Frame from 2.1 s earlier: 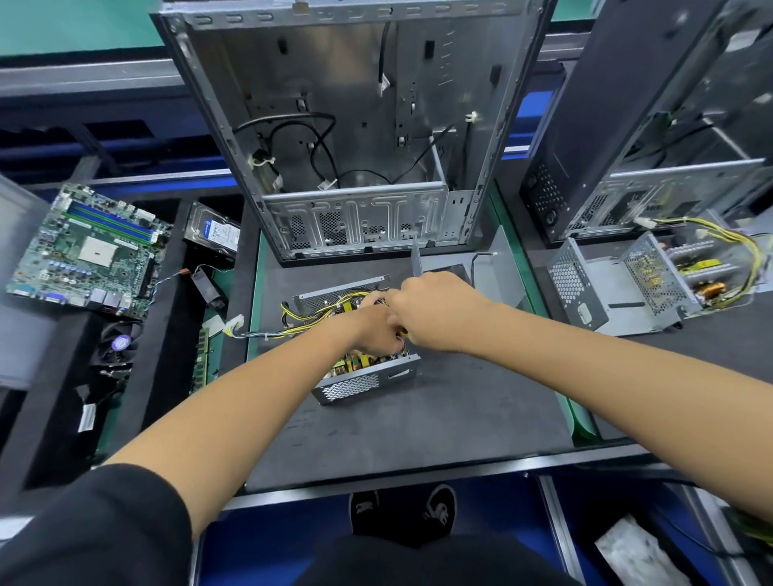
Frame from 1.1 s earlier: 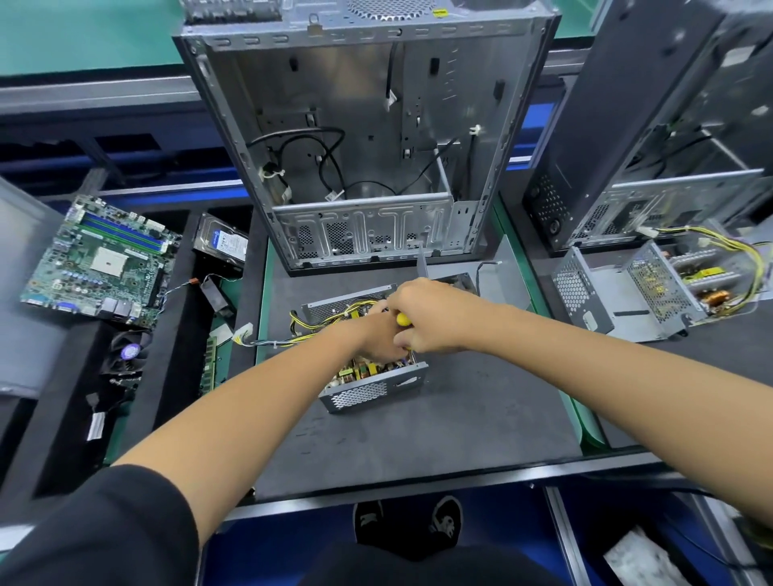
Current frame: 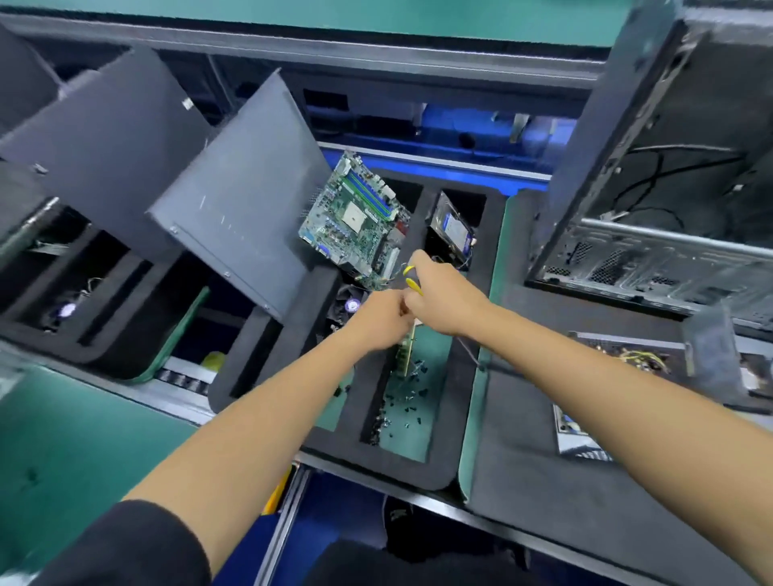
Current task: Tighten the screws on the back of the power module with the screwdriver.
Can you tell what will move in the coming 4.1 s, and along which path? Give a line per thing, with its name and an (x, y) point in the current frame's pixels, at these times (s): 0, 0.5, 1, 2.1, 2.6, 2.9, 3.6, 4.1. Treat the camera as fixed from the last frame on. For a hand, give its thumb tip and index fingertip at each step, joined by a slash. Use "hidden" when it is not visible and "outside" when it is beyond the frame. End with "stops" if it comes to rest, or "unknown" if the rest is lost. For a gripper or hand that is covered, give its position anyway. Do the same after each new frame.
yellow and black screwdriver: (423, 296) (437, 324) (453, 341) (435, 355) (440, 356) (441, 356) (447, 335) (445, 335)
left hand: (397, 318)/(403, 320) (414, 338)/(414, 343) (416, 352)/(413, 339) (396, 389)/(404, 382) (413, 407)/(411, 394) (406, 395)/(409, 395) (410, 361)/(416, 357) (416, 359)/(420, 360)
right hand: (408, 290)/(417, 285) (416, 295)/(424, 290) (434, 318)/(449, 314) (414, 333)/(427, 326) (420, 331)/(429, 324) (421, 332)/(431, 326) (428, 304)/(440, 300) (428, 302)/(436, 298)

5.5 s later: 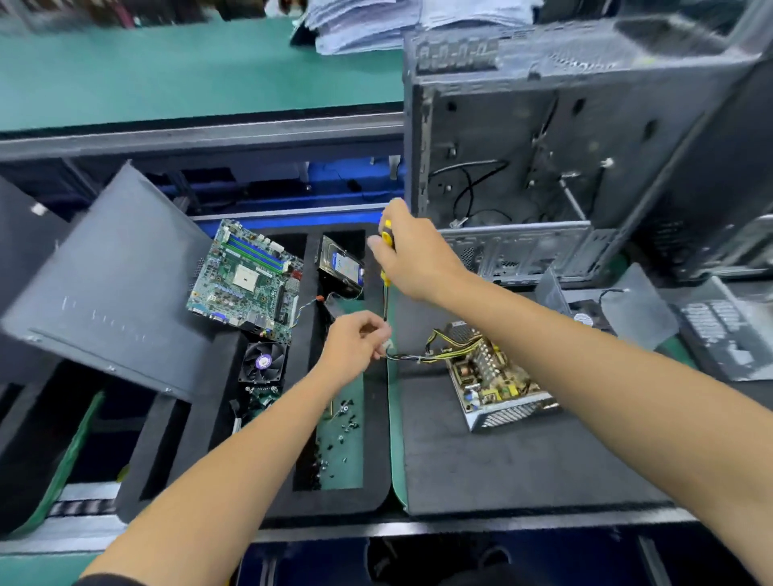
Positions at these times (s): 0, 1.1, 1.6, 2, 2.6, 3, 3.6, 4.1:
yellow and black screwdriver: (386, 272) (599, 280) (621, 294) (625, 312) (613, 320) (607, 325) (603, 331) (611, 320)
metal power supply module: (495, 378) (495, 378) (495, 378) (497, 375) (505, 376) (500, 373) (501, 370) (508, 367)
left hand: (384, 331)/(385, 336) (568, 341)/(562, 341) (552, 351)/(566, 351) (544, 375)/(566, 382) (549, 376)/(553, 390) (563, 412)/(555, 382) (558, 408)/(548, 395) (593, 403)/(549, 390)
right hand: (374, 233)/(387, 231) (597, 239)/(608, 237) (620, 255)/(630, 256) (617, 272)/(625, 271) (603, 284)/(610, 280) (595, 286)/(605, 283) (590, 293)/(598, 290) (602, 280)/(608, 279)

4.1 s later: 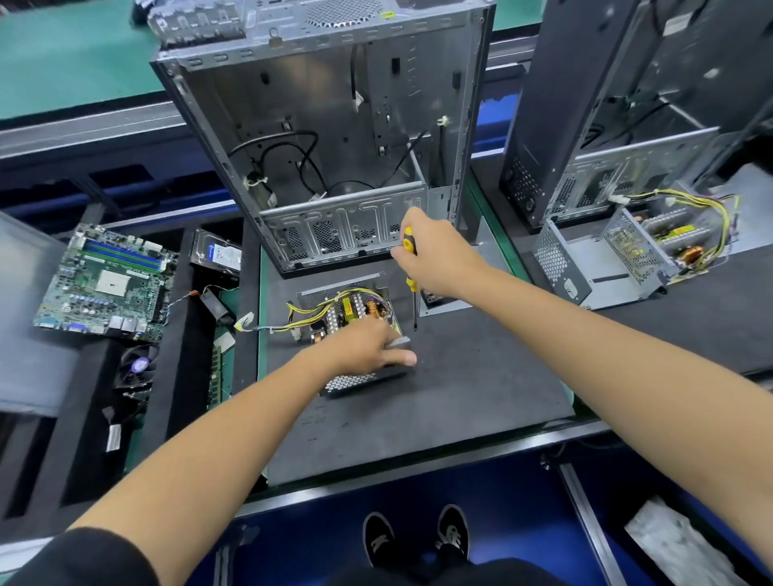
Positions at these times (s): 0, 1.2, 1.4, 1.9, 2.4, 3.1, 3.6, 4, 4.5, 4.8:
yellow and black screwdriver: (412, 277) (365, 183) (355, 182) (345, 189) (349, 199) (349, 205) (354, 204) (355, 205) (355, 202) (350, 201)
metal power supply module: (355, 335) (337, 292) (335, 290) (334, 289) (336, 292) (336, 293) stops
left hand: (417, 357)/(375, 351) (361, 230)/(353, 257) (359, 230)/(350, 254) (359, 231)/(350, 256) (361, 238)/(358, 256) (363, 238)/(352, 256) (366, 240)/(353, 257) (366, 239)/(358, 259) stops
right hand: (397, 240)/(406, 238) (348, 149)/(358, 143) (337, 148)/(347, 142) (323, 162)/(334, 153) (315, 189)/(344, 181) (346, 179)/(340, 180) (348, 183)/(347, 180) (325, 170)/(348, 167) (322, 166)/(349, 163) (356, 186)/(345, 194)

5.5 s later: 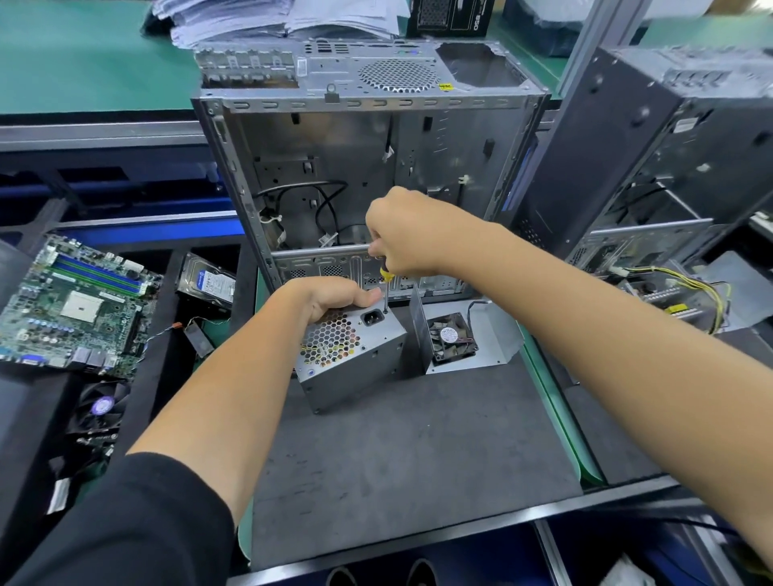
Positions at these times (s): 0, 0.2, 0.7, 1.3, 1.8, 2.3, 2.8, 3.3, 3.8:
yellow and black screwdriver: (388, 269) (392, 271) (386, 273) (394, 266) (406, 263) (400, 258) (225, 298) (140, 386) (174, 382)
left hand: (383, 294)/(370, 315) (381, 293)/(373, 313) (381, 295)/(375, 316) (386, 305)/(382, 315) (392, 316)/(378, 318) (389, 308)/(359, 312) (242, 311)/(245, 321) (141, 417)/(128, 428) (184, 437)/(192, 429)
right hand: (376, 242)/(391, 241) (379, 235)/(404, 238) (381, 242)/(391, 236) (380, 237)/(404, 244) (396, 233)/(406, 242) (381, 232)/(386, 228) (169, 247)/(210, 256) (132, 373)/(129, 361) (168, 373)/(171, 366)

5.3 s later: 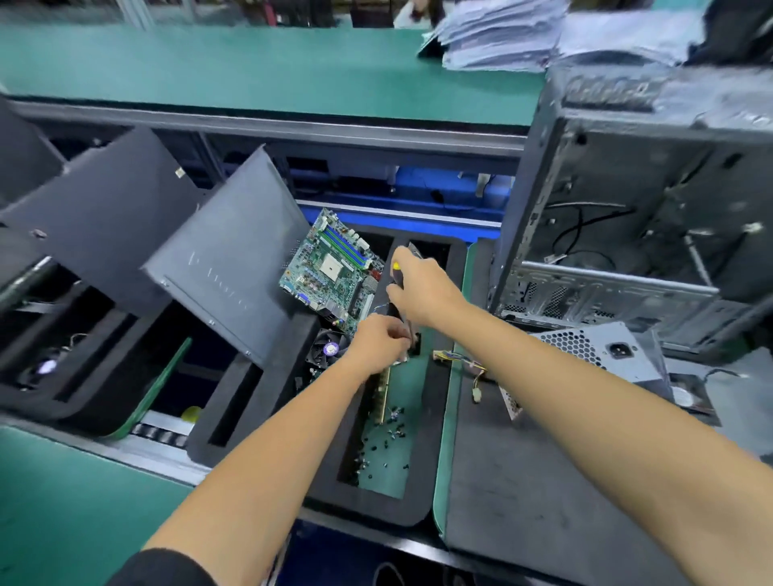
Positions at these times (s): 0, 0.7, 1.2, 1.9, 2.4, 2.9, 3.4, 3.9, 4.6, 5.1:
yellow and black screwdriver: (403, 302) (546, 244) (667, 266) (654, 295) (663, 297) (667, 302) (660, 307) (658, 314) stops
metal power supply module: (588, 366) (588, 366) (588, 366) (591, 379) (593, 378) (585, 379) (578, 378) stops
left hand: (397, 345)/(406, 348) (521, 311)/(525, 314) (620, 329)/(613, 331) (619, 356)/(600, 345) (621, 364)/(618, 334) (602, 365)/(602, 344) (607, 360)/(598, 329) (594, 360)/(595, 335) stops
right hand: (395, 281)/(401, 275) (547, 202)/(554, 198) (671, 227)/(678, 224) (645, 267)/(653, 264) (652, 268)/(664, 264) (657, 270)/(668, 268) (647, 280)/(658, 277) (628, 271)/(664, 277) (657, 291)/(666, 287) (635, 274)/(667, 280)

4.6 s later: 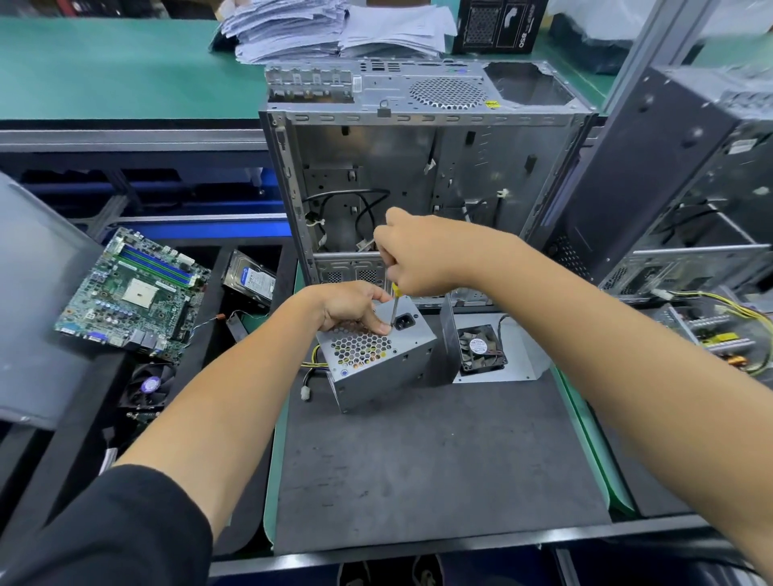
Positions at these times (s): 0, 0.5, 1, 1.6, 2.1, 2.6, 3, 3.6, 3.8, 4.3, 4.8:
right hand: (391, 266)/(396, 262) (367, 254)/(394, 255) (369, 261)/(397, 257) (363, 259)/(387, 254) (369, 246)/(401, 251) (377, 255)/(397, 257) (395, 271)/(390, 268) (399, 268)/(393, 271) (371, 249)/(405, 250) (385, 260)/(398, 257) (391, 265)/(387, 263)

